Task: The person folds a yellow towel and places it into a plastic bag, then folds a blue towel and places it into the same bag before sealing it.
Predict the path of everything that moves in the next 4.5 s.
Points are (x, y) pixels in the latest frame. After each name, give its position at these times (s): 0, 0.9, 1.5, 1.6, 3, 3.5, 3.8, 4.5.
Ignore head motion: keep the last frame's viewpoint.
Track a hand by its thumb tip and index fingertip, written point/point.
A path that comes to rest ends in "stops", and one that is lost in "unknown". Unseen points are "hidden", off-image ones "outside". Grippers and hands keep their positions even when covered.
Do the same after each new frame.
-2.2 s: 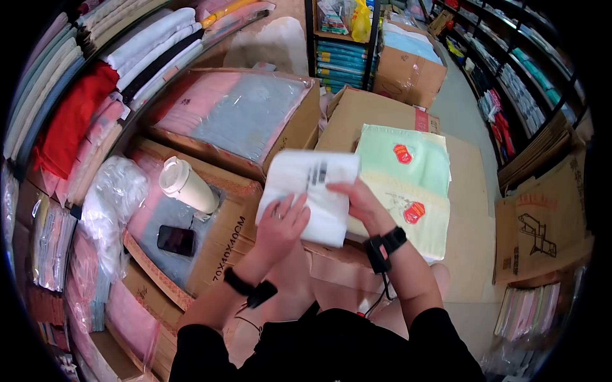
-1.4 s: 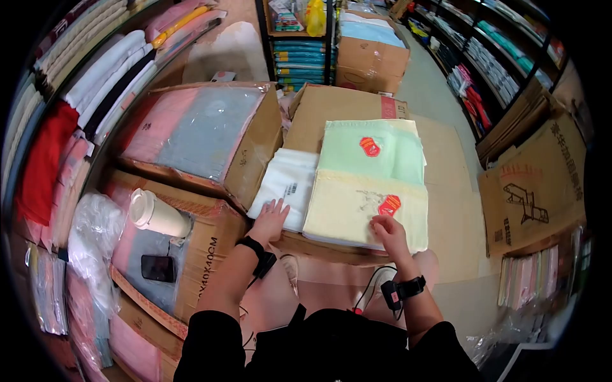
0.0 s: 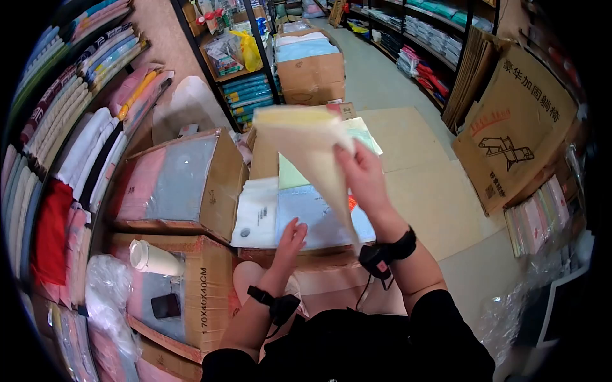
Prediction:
yellow towel: (311, 156) (318, 214) (323, 209) (317, 210) (305, 209) (308, 212) (309, 216) (318, 216)
left hand: (300, 225)/(296, 216) (279, 229)/(278, 224) (317, 229)/(311, 217) (309, 230)/(304, 215) (314, 247)/(313, 227) (303, 217)/(296, 214) (313, 207)/(295, 209) (309, 202)/(309, 200)
right hand: (337, 147)/(330, 139) (377, 209)/(375, 203) (361, 217)/(365, 203) (349, 223)/(350, 202) (331, 235)/(319, 220) (328, 236)/(318, 219) (325, 251)/(313, 234) (331, 237)/(325, 244)

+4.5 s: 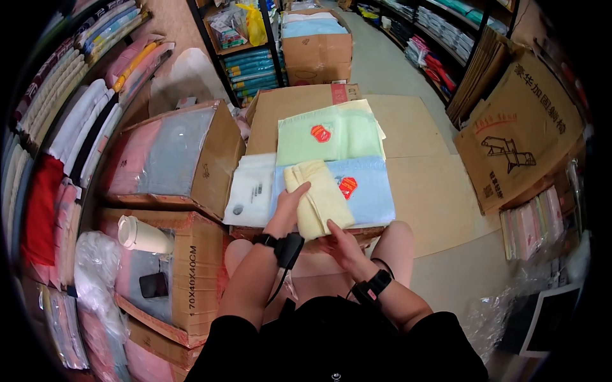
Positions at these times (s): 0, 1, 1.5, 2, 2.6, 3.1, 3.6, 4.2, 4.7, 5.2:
yellow towel: (318, 198) (324, 196) (323, 194) (319, 189) (325, 180) (336, 197) (335, 205) (328, 195) stops
left hand: (308, 181)/(308, 180) (288, 189)/(293, 184) (289, 195)/(297, 189) (284, 189)/(289, 178) (314, 203)/(305, 191) (309, 210)/(299, 180) (311, 212)/(306, 185) (296, 196)/(294, 181) (307, 192)/(305, 190) (272, 200)/(263, 195)
right hand: (328, 221)/(321, 227) (358, 194)/(353, 187) (356, 190)/(352, 181) (349, 186)/(352, 173) (341, 170)/(337, 164) (353, 197)/(341, 167) (343, 203)/(323, 187) (358, 201)/(358, 175) (352, 193)/(359, 176) (352, 193)/(367, 175)

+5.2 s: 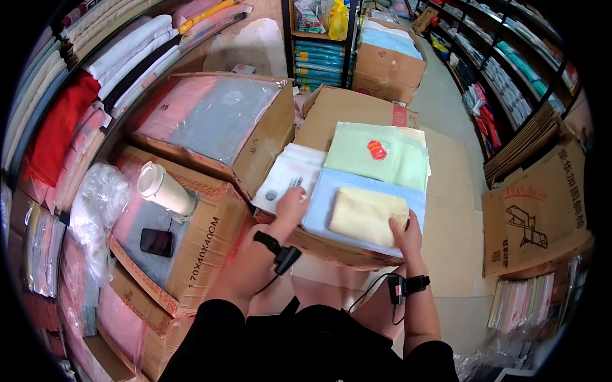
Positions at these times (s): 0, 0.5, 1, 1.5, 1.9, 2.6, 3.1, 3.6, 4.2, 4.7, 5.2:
left hand: (311, 199)/(303, 191) (283, 211)/(285, 208) (332, 215)/(329, 214) (337, 222)/(331, 224) (329, 208)/(332, 215) (336, 219)/(335, 221) (342, 217)/(329, 224) (342, 218)/(329, 225) (352, 228)/(349, 205) (292, 212)/(294, 201) (284, 209)/(286, 209)
right hand: (390, 219)/(408, 207) (366, 226)/(375, 206) (353, 202)/(355, 195) (352, 205)/(353, 201) (367, 213)/(366, 210) (354, 201)/(353, 195) (367, 209)/(375, 199) (395, 208)/(402, 195) (391, 208)/(395, 194) (362, 211)/(369, 192) (386, 234)/(389, 220)

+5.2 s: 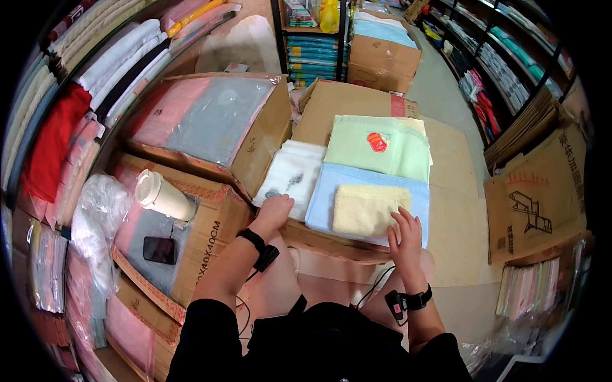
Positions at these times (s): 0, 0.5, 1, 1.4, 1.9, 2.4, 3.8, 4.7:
frosted plastic bag: hidden (301, 183) (335, 223) (337, 242) (341, 253) (337, 259) (338, 227) (331, 258)
left hand: (286, 207)/(288, 206) (295, 172)/(301, 177) (347, 240)/(340, 241) (349, 244)/(345, 253) (347, 233)/(344, 245) (344, 245)/(341, 253) (357, 267)/(358, 262) (326, 264)/(326, 259)
right hand: (391, 227)/(394, 213) (380, 233)/(380, 224) (353, 236)/(351, 246) (357, 239)/(350, 249) (343, 249)/(349, 260) (343, 255)/(345, 267) (335, 264)/(330, 248) (322, 280)/(312, 274)

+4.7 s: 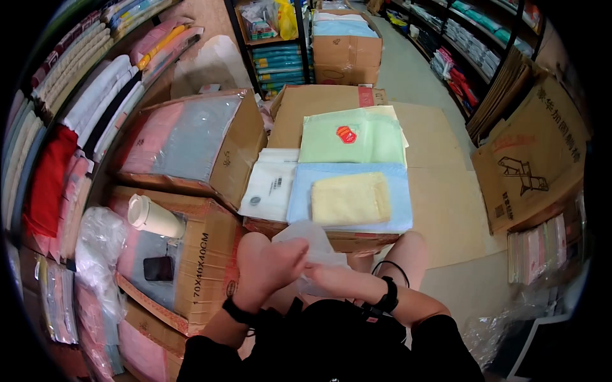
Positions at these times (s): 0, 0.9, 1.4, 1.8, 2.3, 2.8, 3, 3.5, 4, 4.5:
yellow towel: (351, 199) (351, 193) (352, 195) (382, 189) (403, 208) (388, 209) (389, 204) (354, 216) (351, 214) (358, 219)
frosted plastic bag: (311, 250) (284, 239) (295, 235) (283, 215) (329, 190) (326, 190) (327, 195) (321, 181) (320, 188) (324, 173)
left hand: (306, 255)/(304, 251) (275, 247)/(271, 245) (285, 241)/(281, 240) (272, 223)/(268, 218) (353, 200)/(350, 193) (339, 194)/(335, 189) (345, 193)/(339, 190) (333, 185)/(329, 185) (342, 216)/(347, 205) (340, 226)/(337, 216)
right hand: (307, 273)/(298, 269) (351, 189)/(347, 175) (339, 209)/(342, 172) (383, 180)/(375, 171) (410, 199)/(395, 187) (393, 205)/(383, 190) (390, 208)/(390, 183) (361, 232)/(363, 198) (359, 232)/(360, 201) (359, 222)/(365, 188)

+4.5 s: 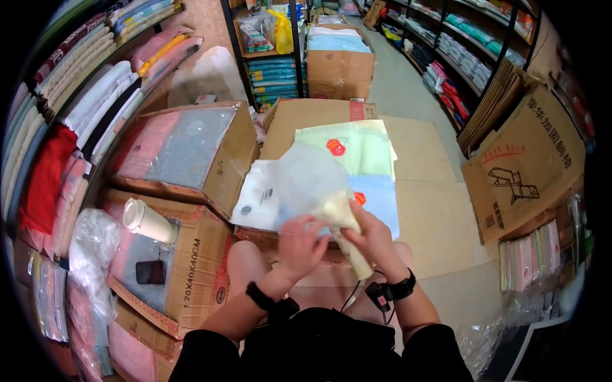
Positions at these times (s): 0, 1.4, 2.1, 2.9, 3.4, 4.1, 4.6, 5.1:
yellow towel: (344, 227) (335, 226) (341, 226) (327, 230) (327, 228) (317, 217) (321, 221) (325, 227)
frosted plastic bag: (312, 183) (294, 205) (318, 186) (313, 208) (311, 203) (305, 199) (304, 192) (304, 207)
left hand: (326, 234)/(323, 223) (327, 249)/(325, 246) (319, 238)/(314, 234) (318, 229)/(313, 220) (321, 230)/(310, 219) (311, 218)/(311, 214) (315, 224)/(312, 218) (319, 224)/(315, 221)
right hand: (345, 231)/(351, 198) (337, 234)/(356, 194) (344, 218)/(346, 199) (343, 230)/(343, 202) (341, 244)/(350, 228) (332, 247)/(330, 226) (342, 230)/(346, 215) (338, 238)/(342, 227)

